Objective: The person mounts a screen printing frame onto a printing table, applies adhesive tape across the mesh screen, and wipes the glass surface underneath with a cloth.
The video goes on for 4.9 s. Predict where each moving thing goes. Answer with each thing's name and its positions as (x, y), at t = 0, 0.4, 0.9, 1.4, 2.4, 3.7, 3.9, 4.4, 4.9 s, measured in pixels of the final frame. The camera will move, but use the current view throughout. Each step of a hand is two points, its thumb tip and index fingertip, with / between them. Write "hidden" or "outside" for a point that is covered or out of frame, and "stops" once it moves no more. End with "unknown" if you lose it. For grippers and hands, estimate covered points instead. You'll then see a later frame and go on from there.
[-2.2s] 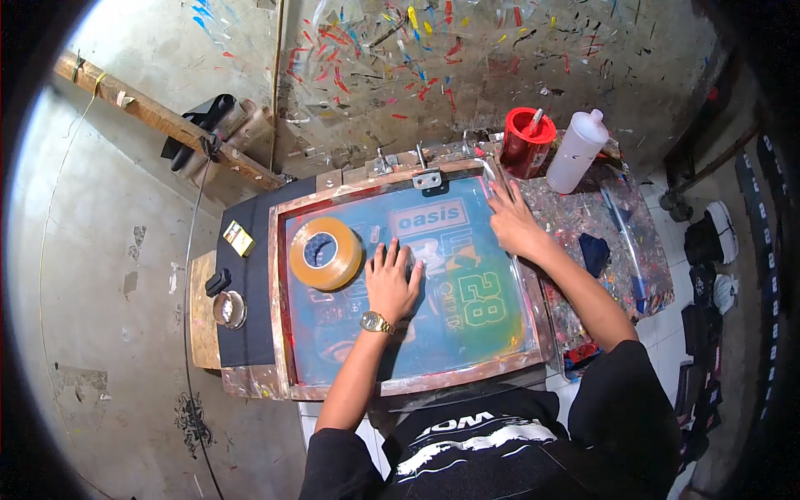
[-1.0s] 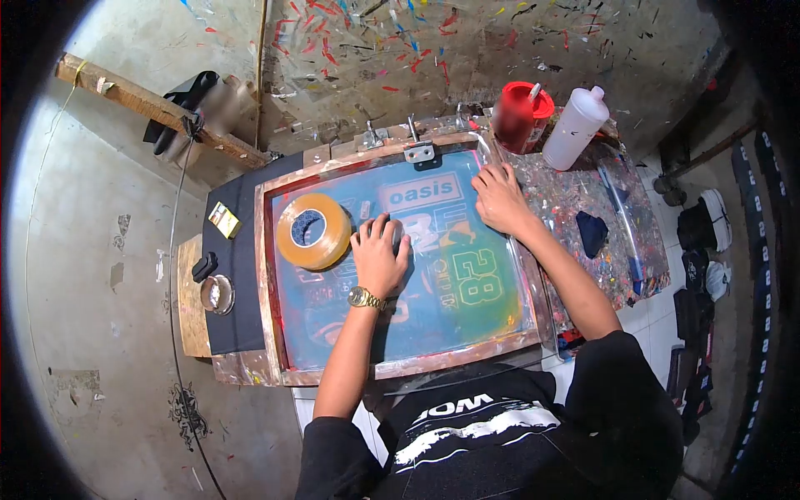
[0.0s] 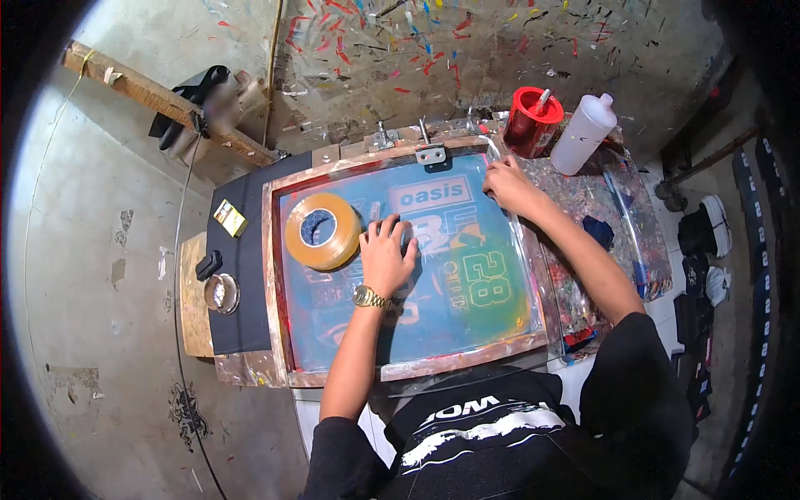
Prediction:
strip of clear tape: hidden hidden (497, 202) (496, 205) (486, 228) (473, 229) (474, 228) (474, 236) (471, 236)
left hand: (414, 242)/(408, 227) (425, 232)/(418, 216) (489, 216)/(489, 207) (487, 224)/(491, 217) (458, 242)/(451, 230) (425, 238)/(423, 240) (423, 238)/(420, 239) (419, 243)/(425, 235) (427, 250)/(429, 243)
right hand: (495, 190)/(488, 189) (504, 201)/(495, 191) (508, 211)/(501, 195) (504, 221)/(498, 207) (517, 224)/(517, 220) (518, 210)/(516, 205) (521, 211)/(519, 202) (521, 232)/(515, 222) (513, 233)/(511, 224)

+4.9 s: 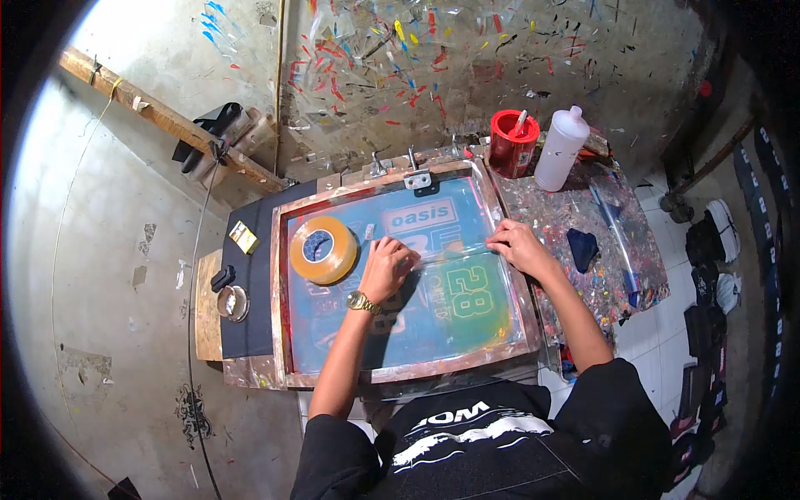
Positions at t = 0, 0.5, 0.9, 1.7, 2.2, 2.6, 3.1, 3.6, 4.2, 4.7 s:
left hand: (411, 265)/(413, 258) (411, 261)/(407, 257) (415, 261)/(408, 253) (419, 258)/(418, 254) (428, 258)/(431, 248) (425, 258)/(424, 256) (408, 277)/(418, 266) (437, 261)/(439, 256) (346, 261)/(329, 242) (352, 283)/(331, 259)
right hand: (491, 247)/(489, 239) (493, 248)/(498, 241) (492, 248)/(496, 238) (486, 242)/(485, 235) (472, 245)/(470, 239) (477, 247)/(474, 247) (490, 262)/(494, 262) (466, 259)/(463, 253) (406, 237)/(405, 214) (382, 248)/(382, 245)

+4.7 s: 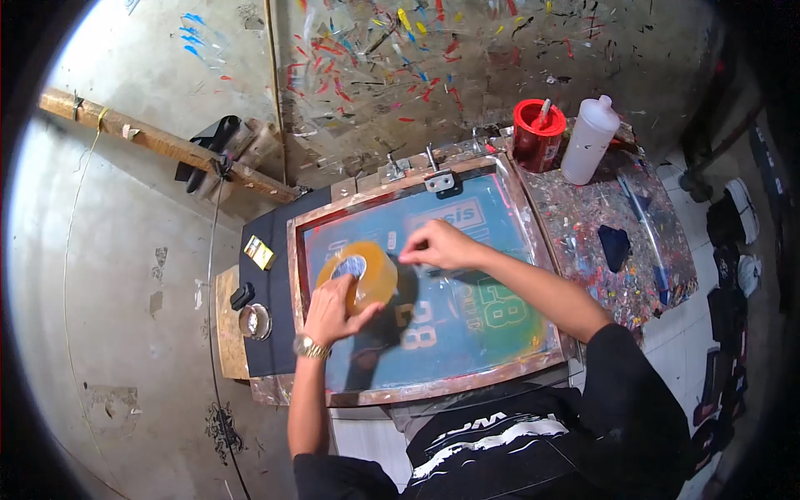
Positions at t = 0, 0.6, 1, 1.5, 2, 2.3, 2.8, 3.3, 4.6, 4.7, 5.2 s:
roll of clear yellowish packing tape: (358, 276) (389, 419) (394, 392) (365, 432) (332, 387) (268, 252) (257, 230) stops
strip of clear tape: hidden (577, 470) (531, 403) (586, 481) (554, 356) (556, 334) (540, 316) (478, 276) (474, 248) (474, 243) (483, 248)
left hand: (379, 304)/(354, 279) (466, 499)/(482, 469) (459, 453)/(445, 392) outside (379, 470)/(382, 434) (290, 246)/(286, 236) (279, 223)/(275, 214) (480, 311)/(472, 258) (446, 258)/(444, 261) (449, 252)/(447, 255) (458, 255)/(456, 257)
right hand: (408, 264)/(408, 259) (646, 419)/(657, 419) (605, 388)/(600, 385) (664, 439)/(664, 441) (548, 320)/(546, 320) (546, 299)/(545, 298) (544, 302)/(544, 297) (498, 267)/(476, 253) (501, 238)/(500, 235) (498, 235)/(496, 231) (506, 232)/(506, 230)

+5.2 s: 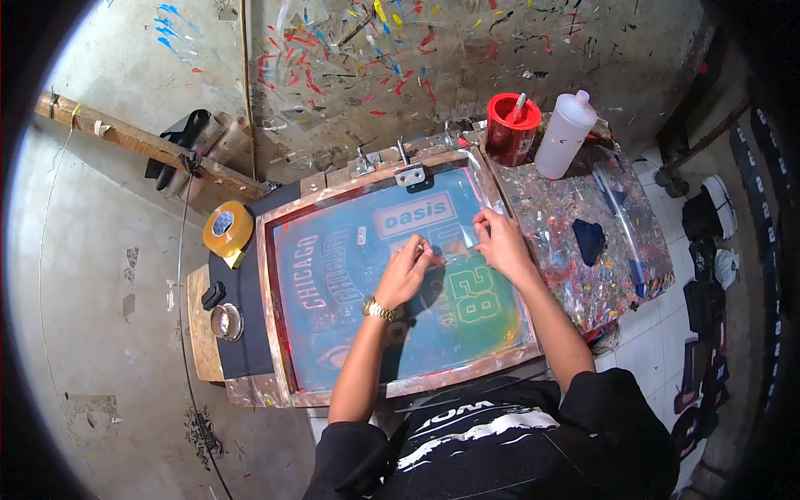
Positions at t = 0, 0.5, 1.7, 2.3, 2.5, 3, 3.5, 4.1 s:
white plastic squeeze bottle: (565, 135) (565, 135) (565, 133) (559, 107) stops
dark blue cloth: (589, 240) (589, 240) (589, 240) (589, 240) (589, 240) (463, 276) (454, 321) (496, 278)
left hand: (430, 250)/(427, 252) (426, 256)/(418, 261) (416, 387)/(396, 361) (400, 396)/(375, 382) (396, 397)/(369, 384) stops
right hand: (478, 227)/(478, 224) (485, 238)/(483, 235) (548, 154)/(572, 141) (549, 130)/(574, 121) (572, 206)/(594, 189) (492, 277)/(466, 268) (482, 329)/(457, 327) (511, 287)/(500, 288)

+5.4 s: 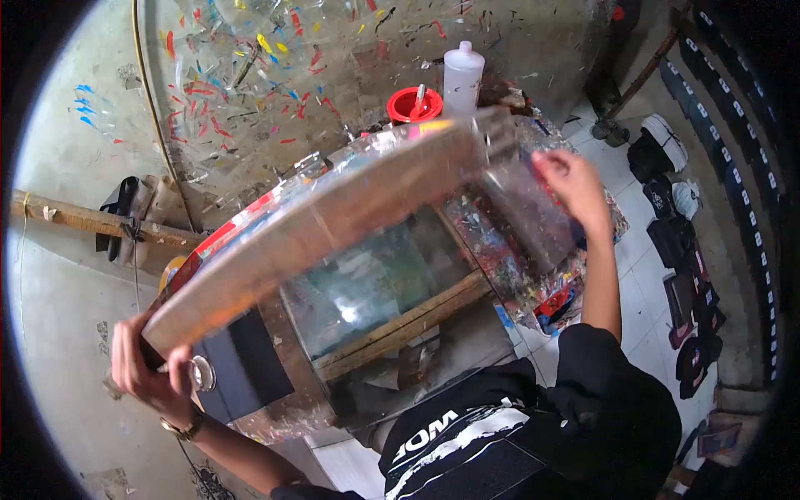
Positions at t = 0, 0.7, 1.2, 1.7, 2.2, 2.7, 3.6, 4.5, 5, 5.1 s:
wooden screen printing frame with blue mesh: (331, 212) (312, 248) (339, 296) (339, 290) (314, 275) (241, 168) (222, 160) (233, 140) (233, 149) (231, 150)
white plastic squeeze bottle: (462, 79) (462, 79) (462, 79) (462, 79) (458, 86) (511, 164) (511, 286) (453, 78) (444, 80) (444, 80)
clear plastic sheet with red CHICAGO print: (531, 212) (432, 302) hidden hidden hidden (407, 272) stops
left hand: (186, 342)/(146, 321) (245, 377)/(184, 358) (365, 407)/(338, 405) (366, 409)/(339, 403) (312, 409)/(249, 396) (103, 218)/(102, 226) (88, 150)/(89, 135) (80, 157)/(82, 143) (73, 167)/(77, 139) (74, 165)/(79, 138)
right hand: (535, 157)/(545, 166) (487, 204)/(482, 193) (511, 174)/(525, 154) (479, 139)/(493, 124) (444, 82)/(466, 71) (508, 173)/(506, 134) (507, 310)/(497, 277) (442, 77)/(454, 60) (467, 103)/(476, 98) (474, 127)/(484, 119)

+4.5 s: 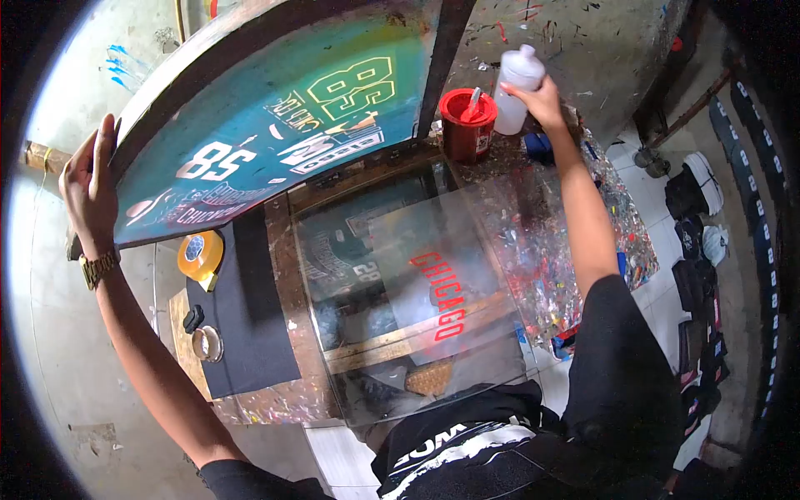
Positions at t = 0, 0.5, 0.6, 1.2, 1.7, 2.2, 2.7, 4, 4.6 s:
wooden screen printing frame with blue mesh: (275, 125) (275, 134) (272, 135) (266, 131) (258, 137) (259, 139) (258, 141) (264, 135) (267, 138)
dark blue cloth: (538, 147) (538, 147) (531, 142) (544, 131) (543, 128) (493, 296) (413, 305) (426, 285) (458, 282)
right hand: (505, 86)/(519, 70) (525, 117)/(534, 113) (528, 143)/(539, 136) (555, 100)/(556, 93) (574, 103)/(564, 93) (509, 303)/(502, 282) (443, 301)/(424, 284) (453, 297)/(430, 288) (472, 307)/(452, 294)

